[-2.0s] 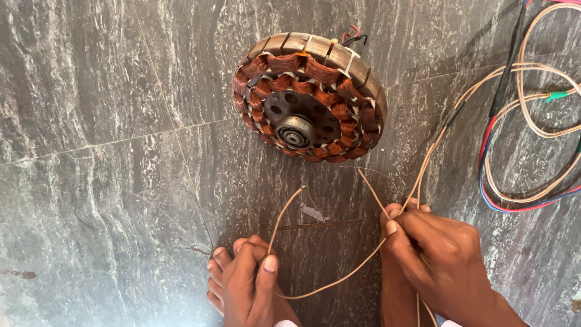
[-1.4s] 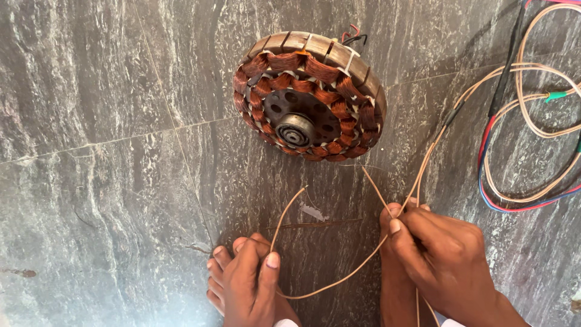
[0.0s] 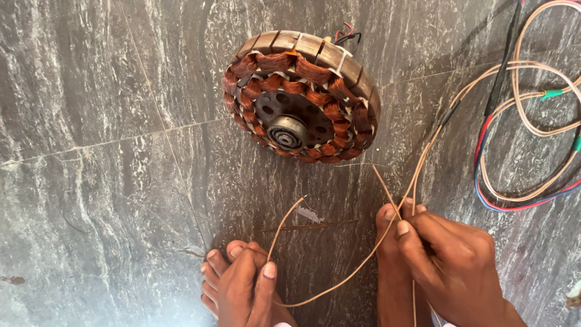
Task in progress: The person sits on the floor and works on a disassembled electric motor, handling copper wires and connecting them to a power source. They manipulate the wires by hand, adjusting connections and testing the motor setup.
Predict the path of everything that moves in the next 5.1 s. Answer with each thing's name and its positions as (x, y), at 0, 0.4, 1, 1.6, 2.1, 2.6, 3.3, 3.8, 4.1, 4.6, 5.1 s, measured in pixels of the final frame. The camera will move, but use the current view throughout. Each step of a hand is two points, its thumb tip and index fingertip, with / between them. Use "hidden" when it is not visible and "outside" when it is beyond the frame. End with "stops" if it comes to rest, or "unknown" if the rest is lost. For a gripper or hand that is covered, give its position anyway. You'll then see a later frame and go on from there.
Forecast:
copper-colored insulated wire: (389, 196) (372, 201) (327, 193) (335, 192) (331, 197) (333, 198) (332, 194) (328, 193) (332, 204) (327, 188) (327, 193)
right hand: (403, 226)/(414, 236) (388, 233)/(398, 238) (347, 221)/(353, 220) (357, 222)/(364, 220) (354, 223)/(367, 229) (357, 226)/(371, 231) (355, 223)/(370, 228) (350, 221)/(363, 226) (356, 232)/(374, 239) (349, 217)/(360, 222) (349, 222)/(364, 229)

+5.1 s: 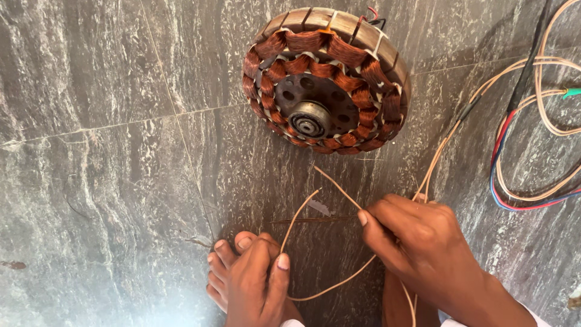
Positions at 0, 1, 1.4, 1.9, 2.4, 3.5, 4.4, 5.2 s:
copper-colored insulated wire: (341, 190) (358, 217) (357, 211) (354, 198) (348, 196) (349, 193) stops
left hand: (280, 260)/(272, 262) (281, 261)/(276, 267) (280, 259)/(275, 265) (277, 263)/(274, 251) (279, 261)/(271, 261) (276, 259)/(265, 262) (276, 255)/(262, 262) (270, 250)/(260, 260)
right hand: (364, 220)/(380, 228) (387, 249)/(400, 250) (385, 239)/(399, 241) (382, 227)/(399, 231) (378, 224)/(400, 229) (379, 222)/(403, 226) (378, 220)/(396, 223) (377, 220)/(395, 221)

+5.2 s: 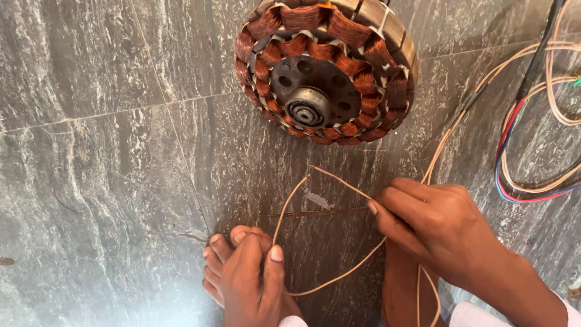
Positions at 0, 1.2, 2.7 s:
right hand: (376, 214)/(395, 215) (374, 212)/(393, 214) (369, 210)/(380, 206)

